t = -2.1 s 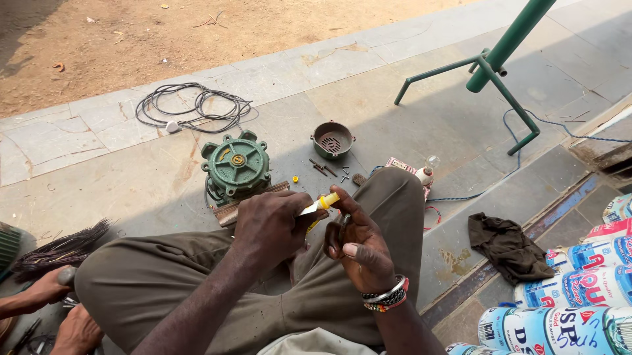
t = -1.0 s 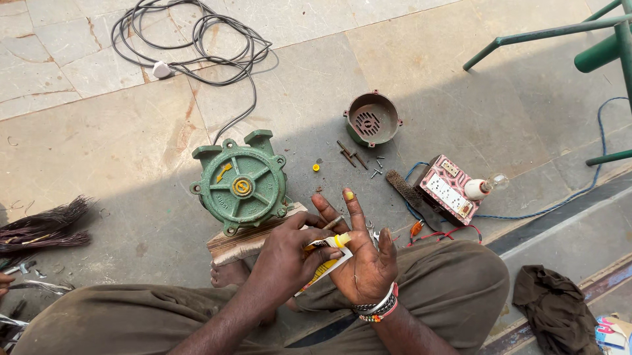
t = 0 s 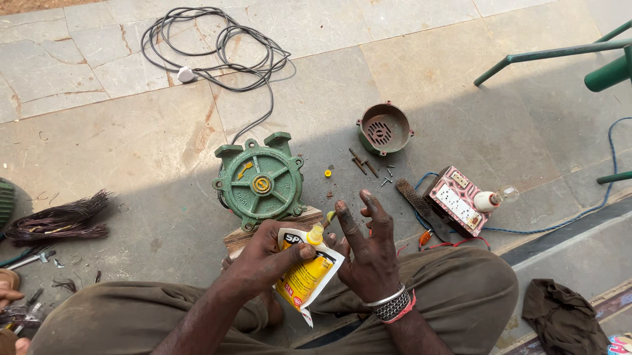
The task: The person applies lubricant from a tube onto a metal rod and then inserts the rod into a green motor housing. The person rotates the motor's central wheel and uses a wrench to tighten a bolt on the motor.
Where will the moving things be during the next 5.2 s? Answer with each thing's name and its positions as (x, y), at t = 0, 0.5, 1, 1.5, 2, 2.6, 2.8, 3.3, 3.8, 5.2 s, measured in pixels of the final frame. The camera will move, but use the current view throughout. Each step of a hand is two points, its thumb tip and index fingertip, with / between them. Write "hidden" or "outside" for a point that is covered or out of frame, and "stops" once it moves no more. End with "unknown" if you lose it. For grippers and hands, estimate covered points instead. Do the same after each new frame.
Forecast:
yellow and white lubricant pouch: (305, 272) (308, 264) (303, 264) (306, 281) (297, 278) (324, 294) (326, 292) (325, 297) (326, 300) (184, 191)
long metal bolt: (327, 221) (319, 224) (323, 229) (326, 232) (330, 227) (341, 254) (340, 256) (341, 261) (342, 264) (182, 154)
left hand: (310, 248)/(311, 240) (310, 265)/(322, 247) (298, 260)/(317, 246) (303, 253)/(317, 242) (292, 241)/(313, 237) (320, 289)/(347, 263) (322, 289)/(346, 264) (323, 294)/(329, 281) (319, 296)/(332, 281) (146, 158)/(169, 158)
right hand: (340, 239)/(341, 202) (352, 239)/(337, 206) (354, 238)/(337, 204) (362, 238)/(346, 217) (371, 231)/(358, 210) (375, 237)/(357, 230) (374, 243)/(357, 234) (356, 253)/(349, 237) (368, 241)/(363, 242) (336, 184)/(326, 170)

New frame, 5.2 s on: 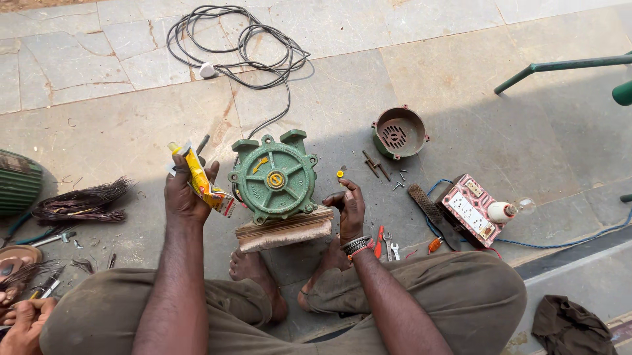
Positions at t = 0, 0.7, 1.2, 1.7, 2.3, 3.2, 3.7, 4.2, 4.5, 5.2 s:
yellow and white lubricant pouch: (200, 181) (234, 177) (264, 179) (318, 172) (306, 160) (315, 124) (319, 181) (352, 205) (353, 198) (321, 163)
green motor with wooden base: (275, 184) (286, 158) (318, 154) (378, 165) (365, 188) (346, 178) stops
long metal bolt: (201, 146) (237, 148) (264, 148) (329, 144) (335, 124) (346, 81) (360, 158) (393, 156) (404, 170) (385, 181)
left hand: (168, 148)/(189, 149) (212, 151)/(226, 148) (244, 152)/(258, 150) (307, 136)/(320, 140) (305, 116)/(314, 123) (338, 98)/(335, 111) (341, 179)/(341, 175) (382, 177)/(370, 184) (389, 176)/(383, 180) (354, 129)/(348, 139)
right hand: (347, 184)/(339, 170) (345, 167)/(332, 157) (393, 165)/(367, 156) (431, 193)/(415, 181) (392, 210)/(405, 198) (378, 214)/(395, 198) (394, 198)/(426, 175) (373, 193)/(450, 178) (407, 187)/(479, 167) (381, 189)/(406, 143)

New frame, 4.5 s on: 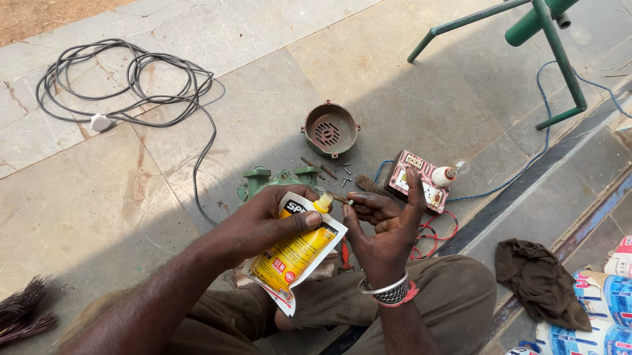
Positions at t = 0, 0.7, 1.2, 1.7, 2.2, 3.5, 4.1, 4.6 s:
yellow and white lubricant pouch: (293, 248) (248, 222) (236, 236) (233, 229) (232, 231) (231, 234) (262, 221) (308, 271)
long metal bolt: (338, 198) (326, 204) hidden hidden hidden hidden hidden hidden
long metal bolt: (329, 172) (329, 172) (329, 172) (329, 172) (329, 172) (329, 172) (329, 172) (341, 223)
left hand: (321, 217)/(321, 214) (270, 178)/(270, 184) (251, 193)/(255, 195) (247, 184)/(251, 184) (248, 187)/(254, 189) (245, 194)/(249, 193) (282, 196)/(264, 193) (337, 267)/(334, 241)
right hand: (347, 211)/(407, 172) (326, 212)/(334, 163) (315, 202)/(312, 171) (319, 202)/(312, 179) (313, 208)/(315, 182) (361, 175)/(381, 149) (331, 164)/(353, 150) (343, 238)/(369, 188)

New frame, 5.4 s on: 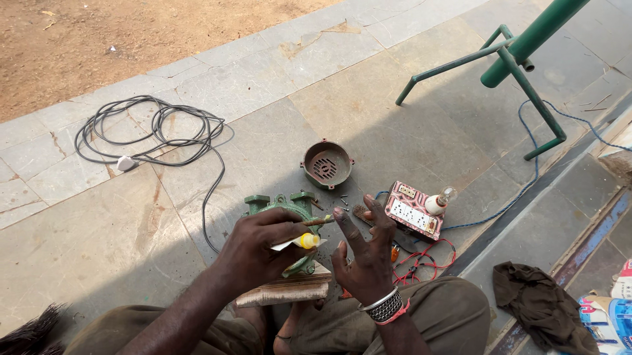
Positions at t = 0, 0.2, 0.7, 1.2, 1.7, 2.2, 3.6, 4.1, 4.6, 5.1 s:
yellow and white lubricant pouch: (299, 245) (295, 257) (300, 259) (295, 248) (273, 267) (270, 274) (281, 273) (214, 214) (207, 177) (222, 175)
long metal bolt: (315, 222) (315, 225) (322, 235) (319, 227) (312, 223) (316, 228) hidden (294, 200) (261, 193) hidden
left hand: (308, 253)/(310, 233) (297, 254)/(310, 237) (300, 253)/(304, 239) (297, 249)/(308, 237) (286, 229)/(273, 220) (285, 229)/(292, 234) (291, 289)/(296, 273) (229, 185)/(222, 171) (223, 180)/(217, 170) (229, 184)/(223, 174)
right hand: (345, 245)/(337, 210) (344, 247)/(340, 213) (349, 257)/(341, 223) (354, 256)/(349, 219) (350, 246)/(339, 212) (337, 244)/(334, 210) (297, 271)/(303, 229) (305, 199)/(311, 162) (278, 198)/(269, 170) (274, 202)/(264, 186)

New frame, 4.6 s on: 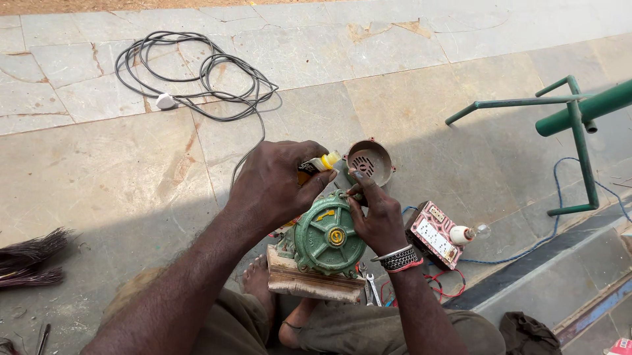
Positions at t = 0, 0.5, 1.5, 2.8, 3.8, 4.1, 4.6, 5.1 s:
yellow and white lubricant pouch: (314, 168) (323, 167) (291, 186) (291, 180) (344, 243) (339, 226) (368, 256) (362, 274)
long metal bolt: (352, 205) (352, 205) (352, 205) (352, 205) (352, 205) (350, 195) (409, 228) (350, 283)
left hand: (332, 177)/(325, 163) (329, 180)/(322, 167) (315, 184)/(306, 164) (303, 193)/(298, 170) (366, 229)/(350, 234) (358, 204)/(346, 214) (385, 249)/(373, 249) (366, 274)/(366, 267)
right hand: (350, 200)/(353, 170) (344, 202)/(338, 183) (328, 196)/(338, 201) (326, 196)/(340, 207) (364, 210)/(373, 202) (360, 191)/(370, 187) (433, 226)/(449, 206) (421, 328)/(401, 258)

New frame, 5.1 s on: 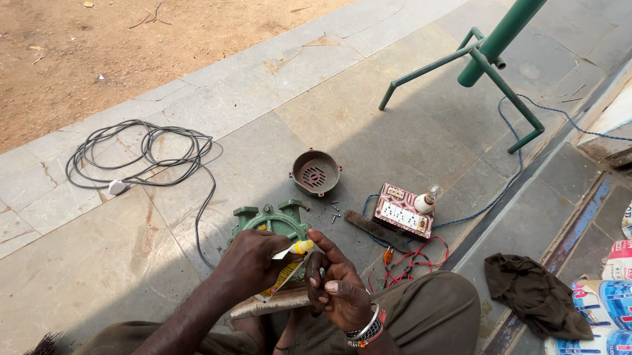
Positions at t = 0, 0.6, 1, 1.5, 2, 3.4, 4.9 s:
yellow and white lubricant pouch: (286, 262) (297, 270) (300, 275) (299, 276) (333, 258) (331, 244) (331, 244)
long metal bolt: (288, 276) hidden hidden hidden (340, 238) (308, 246) (316, 251)
left hand: (291, 261)/(286, 255) (305, 261)/(304, 254) (308, 257)/(308, 254) (307, 256)/(305, 256) (309, 251)/(302, 217) (299, 258)/(299, 258) (295, 270)/(302, 252)
right hand: (332, 286)/(311, 234) (309, 258)/(336, 213) (314, 258)/(338, 214) (313, 260)/(321, 226) (346, 247)/(369, 211) (331, 289)/(329, 227) (384, 271)/(337, 235)

